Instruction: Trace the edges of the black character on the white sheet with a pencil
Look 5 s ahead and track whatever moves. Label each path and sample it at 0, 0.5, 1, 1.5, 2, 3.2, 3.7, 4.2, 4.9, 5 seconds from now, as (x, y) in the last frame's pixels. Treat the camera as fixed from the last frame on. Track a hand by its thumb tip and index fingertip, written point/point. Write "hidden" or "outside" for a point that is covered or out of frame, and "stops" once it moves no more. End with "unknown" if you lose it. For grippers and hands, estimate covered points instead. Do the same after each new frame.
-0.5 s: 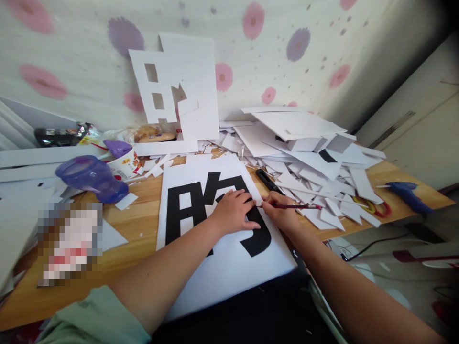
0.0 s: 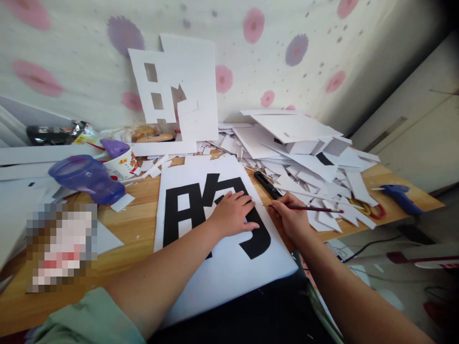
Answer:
red pencil: (306, 208) (290, 209) (292, 214) (300, 223) (310, 235) (316, 244) (319, 247) (319, 257) (313, 299) (312, 301)
left hand: (258, 227)/(255, 205) (261, 237)/(258, 203) stops
right hand: (272, 201)/(278, 209) (265, 204)/(270, 212) (265, 208)/(271, 215) (269, 215)/(275, 224) (275, 225)/(284, 235) (278, 234)/(287, 245) (279, 238)/(290, 250) (275, 249)/(283, 259) (263, 269)/(267, 277) (263, 269)/(267, 278)

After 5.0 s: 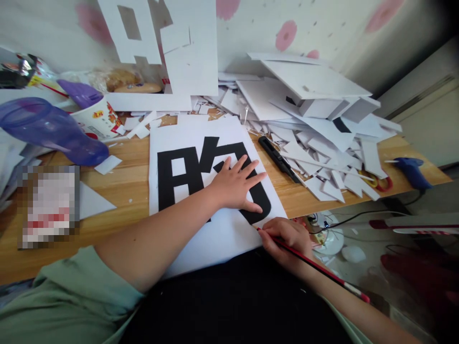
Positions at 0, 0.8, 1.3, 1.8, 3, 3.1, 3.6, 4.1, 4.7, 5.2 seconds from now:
red pencil: (310, 263) (324, 258) (326, 250) (325, 246) (288, 215) (289, 216) (293, 217) (298, 215) (299, 210) (291, 219)
right hand: (261, 234)/(266, 241) (273, 226)/(279, 237) (278, 219)/(284, 231) (281, 214)/(283, 224) (249, 209)/(255, 217) (248, 209)/(254, 217) (253, 211)/(264, 222) (257, 215)/(270, 225) (258, 210)/(270, 219) (248, 209)/(254, 218)

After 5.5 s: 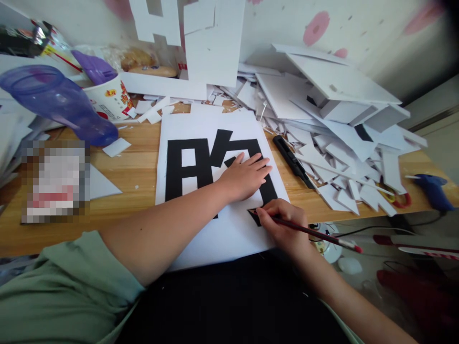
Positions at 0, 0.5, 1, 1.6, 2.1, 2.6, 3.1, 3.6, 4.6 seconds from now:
red pencil: (304, 229) (313, 230) (318, 228) (322, 223) (314, 203) (315, 208) (319, 211) (305, 178) (309, 183)
right hand: (259, 210)/(265, 222) (267, 207)/(273, 222) (273, 204)/(279, 220) (278, 200)/(282, 215) (276, 190)/(281, 201) (274, 193)/(280, 204) (274, 199)/(285, 210) (271, 176)/(279, 185) (271, 183)/(279, 191)

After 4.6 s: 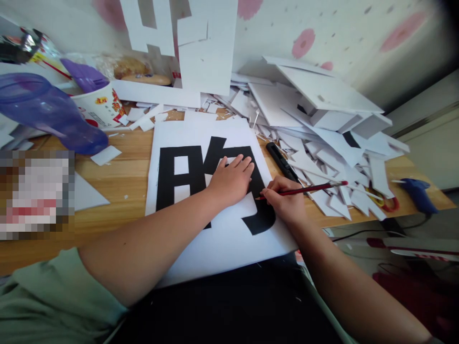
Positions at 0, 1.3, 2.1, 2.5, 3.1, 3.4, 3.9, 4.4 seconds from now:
red pencil: (302, 190) (278, 214) (278, 228) (288, 219) (298, 212) (300, 209) (299, 205) (305, 198)
left hand: (249, 177)/(254, 166) (224, 232)/(246, 186) unknown
right hand: (265, 190)/(273, 199) (241, 206)/(246, 209) (239, 213)/(241, 223) (249, 207)/(250, 215) (261, 197)/(262, 206) (265, 195)/(265, 203) (268, 194)/(268, 201) (274, 182)/(276, 185)

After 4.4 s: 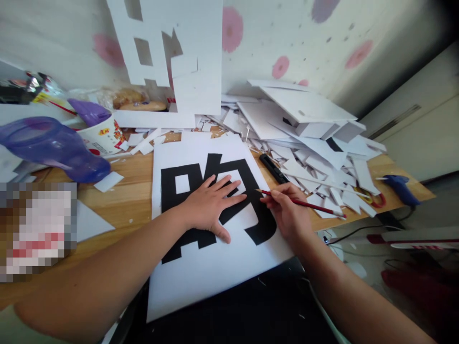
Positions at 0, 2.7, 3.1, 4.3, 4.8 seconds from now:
red pencil: (301, 204) (283, 207) stops
left hand: (228, 244)/(245, 196) (178, 326)/(190, 292) (179, 289)/(180, 295) unknown
right hand: (271, 191)/(274, 194) (258, 191)/(251, 188) stops

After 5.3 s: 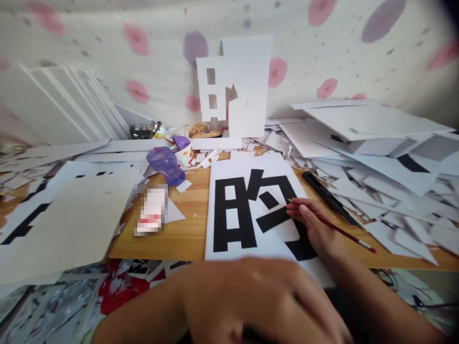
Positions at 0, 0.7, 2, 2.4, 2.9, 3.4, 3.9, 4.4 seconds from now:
red pencil: (330, 225) (329, 223) (309, 221) (301, 213) (300, 218) (301, 215) (301, 215) (306, 221)
right hand: (301, 205)/(294, 201) (300, 206)/(295, 201) (268, 210)/(276, 213) (266, 209)/(276, 220) (263, 211)/(271, 221) (268, 216)/(279, 224) (270, 220)/(281, 227) (269, 210)/(275, 216)

